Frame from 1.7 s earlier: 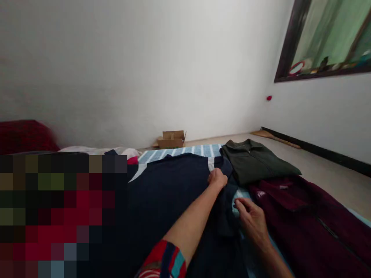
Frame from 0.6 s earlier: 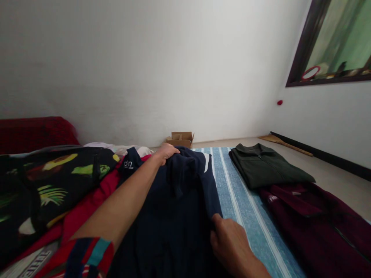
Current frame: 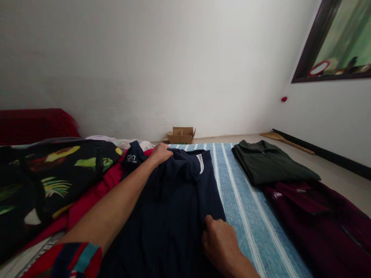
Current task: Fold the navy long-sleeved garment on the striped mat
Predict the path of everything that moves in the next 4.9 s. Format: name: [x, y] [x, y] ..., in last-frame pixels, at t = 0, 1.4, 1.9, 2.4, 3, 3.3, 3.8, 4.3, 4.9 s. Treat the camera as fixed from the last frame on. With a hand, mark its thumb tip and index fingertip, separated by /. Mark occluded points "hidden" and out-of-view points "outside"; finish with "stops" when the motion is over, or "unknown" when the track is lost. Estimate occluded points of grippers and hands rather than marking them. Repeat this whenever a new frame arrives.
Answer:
navy long-sleeved garment: [171, 207] [188, 198] [190, 202] [179, 207] [176, 234] [173, 210] [171, 218] [170, 215] [166, 221]
left hand: [171, 154]/[171, 155] [204, 155]/[205, 154] [211, 153]/[210, 152] [213, 166]/[212, 165] [215, 191]/[214, 188] [203, 232]/[205, 227] outside/[209, 271] outside/[214, 276] outside
right hand: [211, 231]/[207, 227] [204, 233]/[198, 222] unknown

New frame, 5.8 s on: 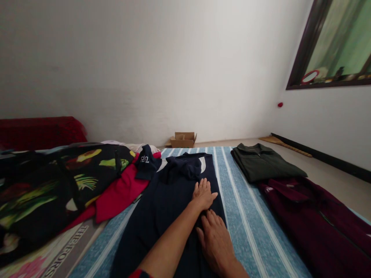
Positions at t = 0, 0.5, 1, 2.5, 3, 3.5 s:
left hand: [217, 193]/[210, 183] [219, 188]/[212, 179] [224, 184]/[216, 176] [164, 162]/[164, 165] [145, 173]/[140, 176] [143, 183]/[142, 178]
right hand: [201, 229]/[199, 214] [199, 231]/[198, 219] stops

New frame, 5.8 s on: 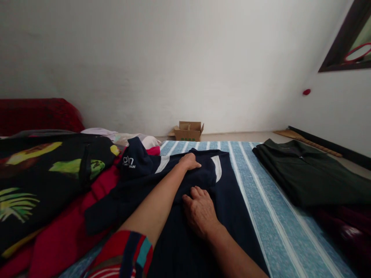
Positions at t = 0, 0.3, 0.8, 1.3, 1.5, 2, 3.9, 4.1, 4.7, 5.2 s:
navy long-sleeved garment: [183, 208] [181, 207] [180, 209] [181, 210] [180, 210] [182, 217] [182, 215] [185, 218] [185, 223] [185, 225]
left hand: [201, 165]/[196, 164] [198, 162]/[198, 162] [199, 168]/[200, 170] [201, 176]/[202, 169] [202, 178]/[203, 169] [183, 194]/[187, 185] outside outside outside outside/[240, 259]
right hand: [186, 202]/[185, 202] [185, 203]/[185, 201] [188, 201]/[186, 201] [189, 204]/[186, 206] [187, 204]/[186, 208] [196, 198]/[191, 197] unknown

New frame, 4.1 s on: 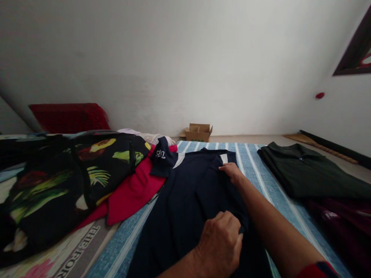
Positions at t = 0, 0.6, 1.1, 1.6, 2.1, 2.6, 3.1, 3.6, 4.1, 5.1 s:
navy long-sleeved garment: [196, 205] [198, 208] [199, 212] [199, 215] [198, 202] stops
left hand: [238, 238]/[239, 236] [250, 249]/[249, 249] [243, 251]/[239, 223] [243, 260]/[238, 228] [245, 261]/[236, 225] [221, 190]/[219, 183] [229, 175]/[221, 167] [230, 167]/[221, 160] [230, 166]/[222, 160] [228, 164]/[222, 159]
right hand: [217, 167]/[218, 166] [223, 166]/[223, 167] [228, 180]/[229, 177] [235, 195]/[235, 185] [242, 210]/[243, 194] [218, 236]/[221, 213] [214, 237]/[218, 218] [215, 237]/[216, 219] [214, 238]/[216, 218] [213, 233]/[217, 215]

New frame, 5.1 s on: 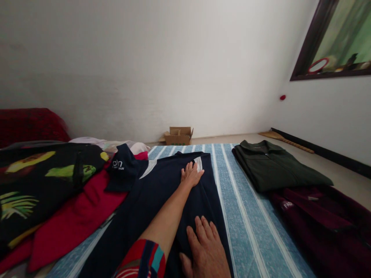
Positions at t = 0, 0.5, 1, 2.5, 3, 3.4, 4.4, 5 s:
navy long-sleeved garment: [168, 210] [168, 210] [168, 210] [168, 210] [168, 210] [168, 210] [172, 244] [169, 235]
left hand: [202, 170]/[197, 164] [210, 180]/[213, 179] [212, 183]/[215, 179] outside unknown
right hand: [178, 255]/[186, 230] [178, 253]/[186, 227] [178, 253]/[186, 227] [188, 256]/[190, 232] [189, 258]/[193, 233] [191, 256]/[194, 233] [191, 256]/[194, 232] outside/[155, 247]

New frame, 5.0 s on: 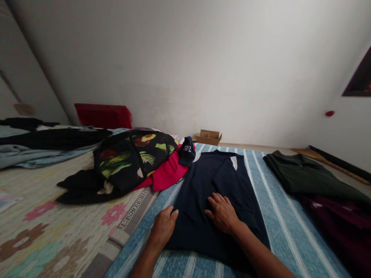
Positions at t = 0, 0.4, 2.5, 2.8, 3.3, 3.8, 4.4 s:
navy long-sleeved garment: [213, 197] [213, 199] [231, 198] [233, 200] [234, 203] [231, 205] [230, 190]
left hand: [175, 209]/[176, 218] [177, 213]/[178, 217] [217, 230]/[219, 227] [218, 238]/[220, 231] [216, 230]/[222, 228] [210, 241]/[216, 218] [216, 196]/[217, 188]
right hand: [207, 210]/[208, 198] [204, 199]/[205, 198] unknown

